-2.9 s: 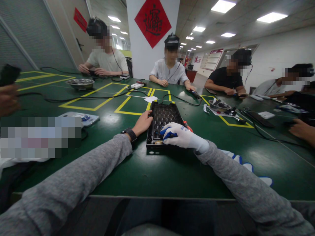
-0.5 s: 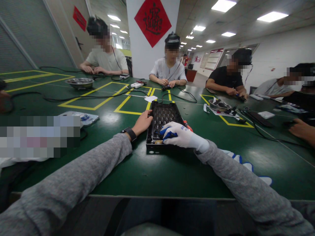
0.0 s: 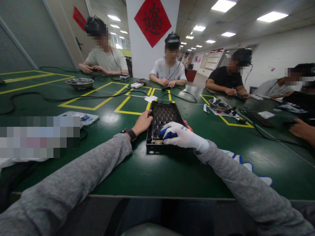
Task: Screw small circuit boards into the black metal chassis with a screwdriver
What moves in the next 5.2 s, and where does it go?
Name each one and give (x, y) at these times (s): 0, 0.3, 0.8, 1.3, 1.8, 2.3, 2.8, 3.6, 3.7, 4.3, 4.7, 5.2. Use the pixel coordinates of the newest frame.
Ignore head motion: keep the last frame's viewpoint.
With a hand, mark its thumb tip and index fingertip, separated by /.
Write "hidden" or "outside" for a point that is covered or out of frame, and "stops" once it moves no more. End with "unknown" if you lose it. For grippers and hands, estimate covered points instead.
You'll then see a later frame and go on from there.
right hand: (165, 143)/(164, 140) (165, 144)/(164, 140) (165, 144)/(164, 140) (165, 144)/(164, 140) (165, 143)/(164, 139) (165, 143)/(164, 140) (165, 144)/(164, 140) (165, 144)/(164, 140) (165, 144)/(164, 140) (165, 144)/(164, 140) (165, 142)/(165, 141) (169, 132)/(164, 136)

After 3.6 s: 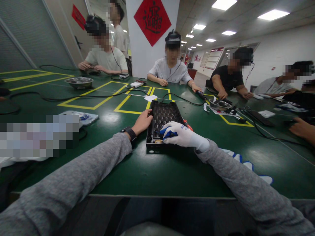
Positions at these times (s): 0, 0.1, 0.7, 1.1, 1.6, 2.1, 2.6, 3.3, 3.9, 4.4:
left hand: (151, 117)/(153, 110) (151, 117)/(153, 110) (151, 117)/(153, 110) (151, 117)/(153, 110) (151, 117)/(153, 110) (151, 116)/(153, 109) (151, 116)/(153, 109) (151, 115)/(153, 108) (163, 121)/(159, 123) (164, 121)/(160, 124)
right hand: (165, 143)/(164, 140) (165, 143)/(164, 140) (165, 143)/(164, 139) (165, 141)/(165, 140) (169, 132)/(164, 135) (179, 113)/(184, 100) (173, 124)/(170, 121) (165, 123)/(166, 124) (164, 124)/(165, 116) (165, 123)/(164, 113)

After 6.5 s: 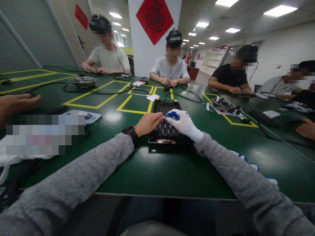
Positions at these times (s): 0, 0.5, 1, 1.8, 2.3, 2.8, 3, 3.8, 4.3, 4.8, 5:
red and black screwdriver: hidden hidden hidden (191, 127) (196, 131) (212, 83) (202, 103) (206, 91) (182, 99) (179, 100) (178, 100)
left hand: (164, 118)/(162, 123) (156, 113)/(154, 120) (157, 115)/(153, 121) (156, 116)/(152, 121) (155, 118)/(153, 122) (156, 118)/(153, 121) (156, 118)/(153, 121) (155, 118)/(155, 121) (168, 128)/(167, 130) stops
right hand: (167, 118)/(167, 118) (161, 133)/(161, 133) (158, 138)/(156, 138) (173, 117)/(172, 116) (198, 129)/(189, 127) (199, 87)/(197, 79) (191, 100)/(190, 92) (190, 96)/(189, 93) (182, 102)/(175, 102) (176, 104)/(171, 107) (176, 105)/(170, 105)

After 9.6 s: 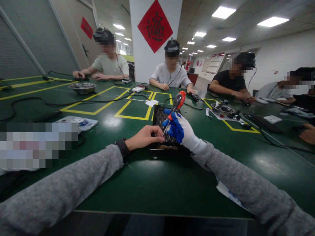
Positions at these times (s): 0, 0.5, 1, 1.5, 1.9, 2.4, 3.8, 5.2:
right hand: (174, 112)/(167, 110) (178, 110)/(169, 110) (174, 112)/(168, 110) (173, 112)/(166, 111) (174, 112)/(167, 111) (174, 113)/(168, 111) (174, 111)/(168, 113) (174, 112)/(172, 114)

